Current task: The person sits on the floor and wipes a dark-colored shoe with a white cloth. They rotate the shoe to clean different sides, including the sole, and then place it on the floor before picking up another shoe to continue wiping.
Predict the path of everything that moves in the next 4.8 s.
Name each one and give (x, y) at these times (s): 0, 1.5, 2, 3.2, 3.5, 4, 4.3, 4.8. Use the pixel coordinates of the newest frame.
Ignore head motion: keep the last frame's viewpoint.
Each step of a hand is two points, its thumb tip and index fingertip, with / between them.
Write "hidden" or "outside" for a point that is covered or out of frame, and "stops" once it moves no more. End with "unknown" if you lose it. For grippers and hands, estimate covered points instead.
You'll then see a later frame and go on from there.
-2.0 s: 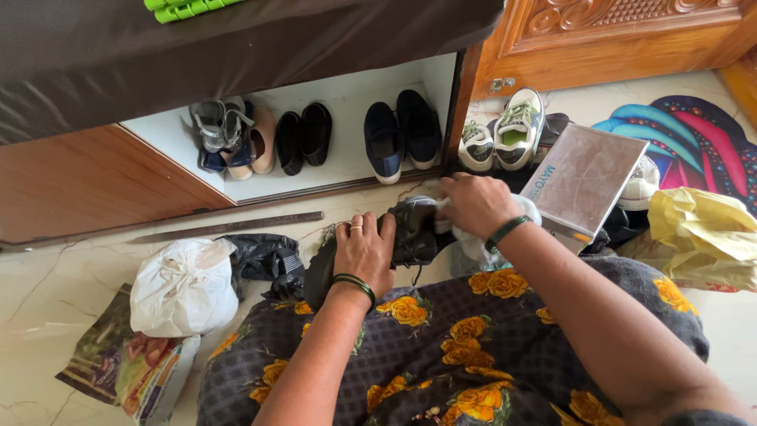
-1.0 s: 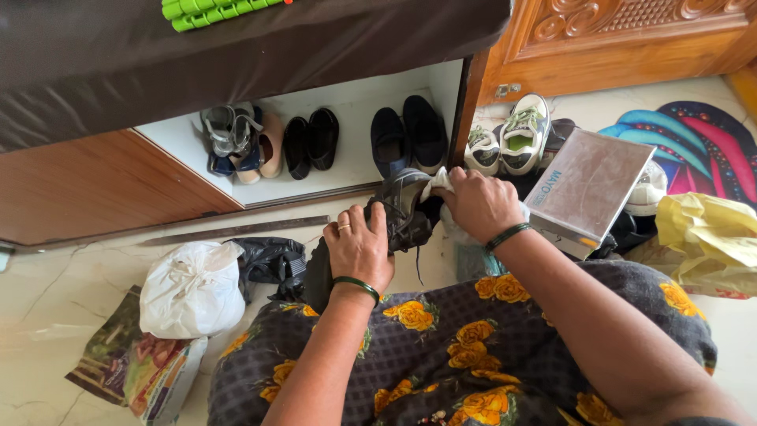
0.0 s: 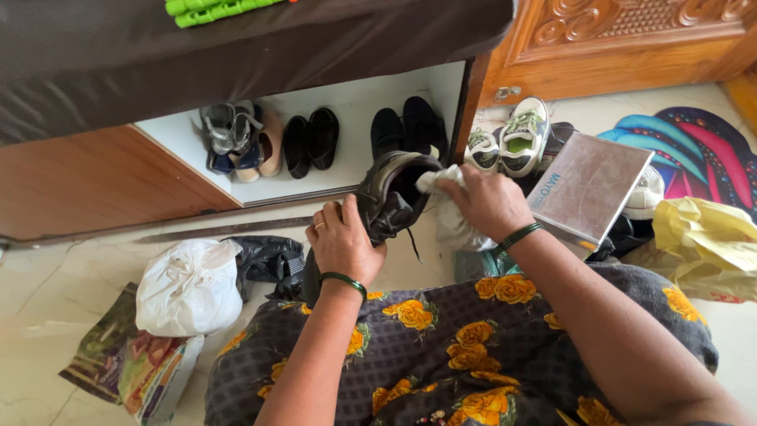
dark olive lace-up shoe: (376, 213) (375, 206) (377, 211) (393, 233) (389, 233) (393, 248) (392, 251) (390, 255)
white cloth: (454, 213) (450, 275) (448, 239) (467, 192) (479, 169) (451, 175) (426, 189) (401, 217)
left hand: (381, 242)/(350, 196) (380, 228)/(340, 194) (385, 232)/(343, 197) (401, 242)/(363, 221) (397, 238)/(367, 223) (401, 240)/(375, 227) (396, 240)/(391, 229) (386, 237)/(380, 219)
right hand: (442, 182)/(466, 182) (414, 215)/(434, 236) (423, 189)/(442, 207) (469, 155)/(485, 138) (515, 129)/(538, 111) (479, 160)/(508, 132) (429, 235)/(423, 181) (434, 243)/(395, 221)

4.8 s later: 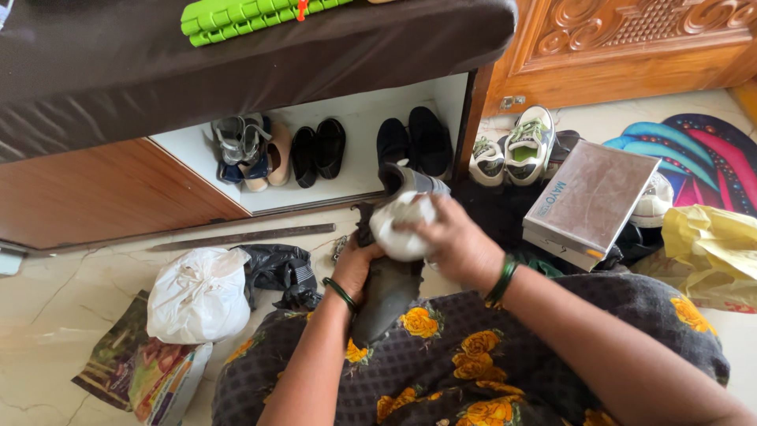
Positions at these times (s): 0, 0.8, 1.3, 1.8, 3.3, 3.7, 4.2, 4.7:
dark olive lace-up shoe: (392, 263) (401, 260) (401, 259) (394, 257) (398, 254) (398, 255) (394, 255) (393, 245)
white cloth: (402, 225) (444, 186) (426, 193) (416, 204) (452, 188) (450, 187) (446, 190) (444, 171)
left hand: (387, 244)/(381, 227) (399, 257)/(396, 238) (398, 254)/(395, 239) (390, 249)/(384, 234) (390, 252)/(395, 248) (387, 253)/(393, 246) (382, 243)/(394, 243) (382, 232)/(398, 236)
right hand: (434, 250)/(397, 229) (470, 213)/(437, 174) (453, 220)/(417, 186) (444, 230)/(405, 205) (465, 208)/(446, 189) (465, 207)/(444, 187) (460, 215)/(436, 196) (459, 203)/(438, 177)

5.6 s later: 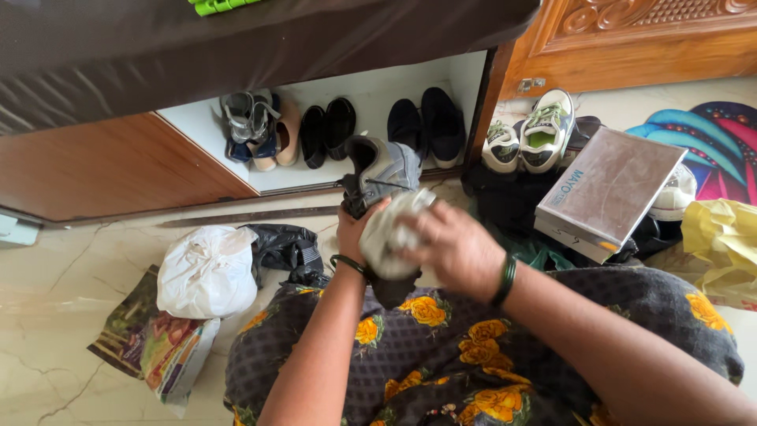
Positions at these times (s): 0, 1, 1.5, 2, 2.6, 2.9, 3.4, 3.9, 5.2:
white cloth: (395, 233) (420, 213) (399, 239) (429, 216) (423, 220) (424, 221) (423, 221) (421, 223) (420, 212)
left hand: (382, 201)/(362, 194) (371, 194)/(351, 190) (373, 196)/(353, 192) (377, 189)/(350, 178) stops
right hand: (432, 254)/(393, 250) (434, 236)/(413, 225) (431, 267)/(396, 263) (431, 242)/(427, 196) (416, 259)/(421, 198) (419, 256)/(419, 197) (418, 256)/(419, 197) (415, 259)/(419, 200) (440, 229)/(417, 210)

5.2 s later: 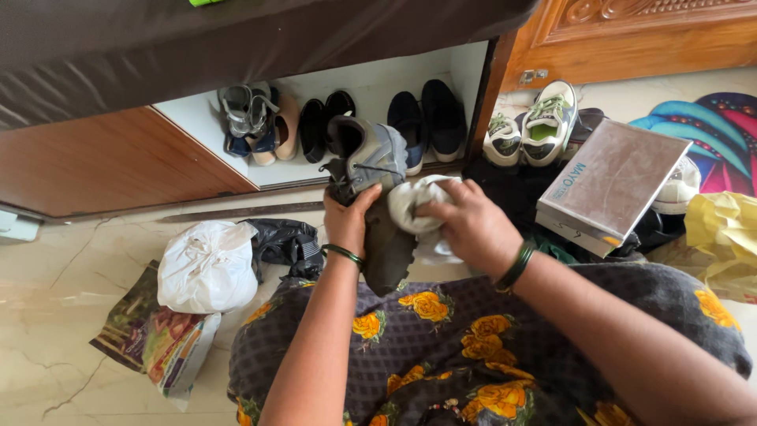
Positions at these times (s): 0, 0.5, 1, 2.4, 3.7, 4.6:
dark olive lace-up shoe: (378, 204) (380, 206) (388, 207) (393, 208) (427, 218) (388, 214)
white cloth: (421, 211) (422, 220) (434, 213) (449, 192) (472, 149) (448, 172)
left hand: (375, 189)/(348, 181) (377, 189)/(342, 183) (387, 192)/(367, 178) (380, 189)/(322, 198) (378, 195)/(404, 202) (434, 250)/(429, 221)
right hand: (441, 228)/(418, 208) (434, 232)/(412, 213) (448, 222)/(423, 199) (430, 219)/(454, 190) (477, 178)/(493, 149) (467, 200)/(437, 166)

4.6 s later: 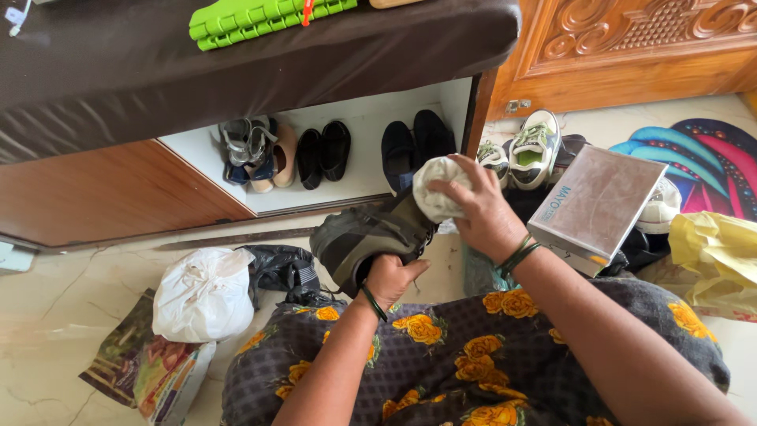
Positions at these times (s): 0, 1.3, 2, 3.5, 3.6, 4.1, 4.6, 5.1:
dark olive lace-up shoe: (384, 231) (361, 225) (361, 223) (372, 221) (372, 225) (375, 233) (369, 229) (363, 229)
white cloth: (440, 189) (390, 239) (395, 229) (490, 159) (452, 179) (447, 182) (410, 207) (402, 216)
left hand: (429, 264)/(424, 236) (414, 251)/(412, 226) (413, 241)/(406, 217) (400, 243)/(401, 225) (400, 250)/(402, 224) (401, 255)/(401, 229) (405, 256)/(402, 245) (403, 257)/(403, 237)
right hand: (458, 215)/(430, 184) (405, 284)/(386, 252) (434, 252)/(390, 241) (489, 186)/(495, 144) (463, 212)/(452, 173) (459, 218)/(443, 177) (429, 242)/(406, 212) (431, 247)/(389, 232)

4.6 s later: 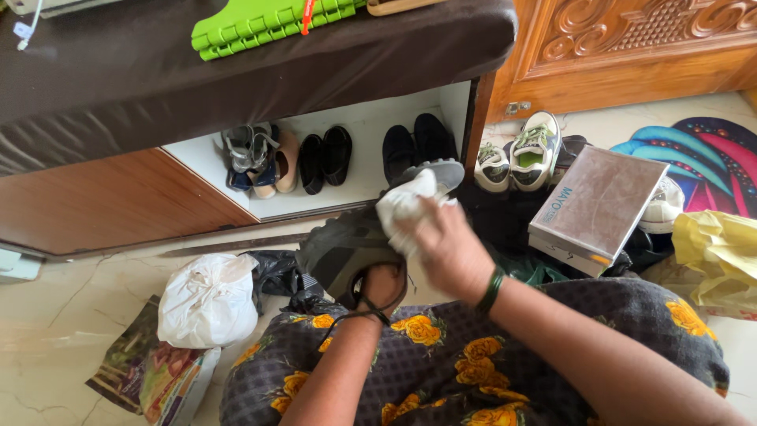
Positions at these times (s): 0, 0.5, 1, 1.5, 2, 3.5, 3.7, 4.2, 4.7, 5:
dark olive lace-up shoe: (369, 233) (363, 234) (363, 232) (373, 232) (399, 233) (405, 231) (403, 220) (392, 219) (385, 215) (392, 221)
white cloth: (408, 211) (401, 219) (397, 214) (416, 200) (441, 195) (458, 206) (401, 253) (399, 251) (397, 262) (434, 221)
left hand: (405, 259)/(402, 249) (403, 261)/(403, 241) (398, 261)/(399, 257) (404, 254)/(403, 241) (389, 239)/(395, 234) (389, 241)/(389, 235) (361, 227)/(386, 226) (349, 222)/(383, 221) (337, 221)/(366, 213) (343, 225)/(368, 214)
right hand: (427, 246)/(403, 215) (429, 250)/(388, 235) (430, 244)/(393, 224) (441, 232)/(412, 201) (465, 224)/(437, 193) (471, 213)/(452, 186) (434, 279)/(396, 262) (430, 268)/(395, 257) (421, 290)/(395, 276) (450, 247)/(427, 219)

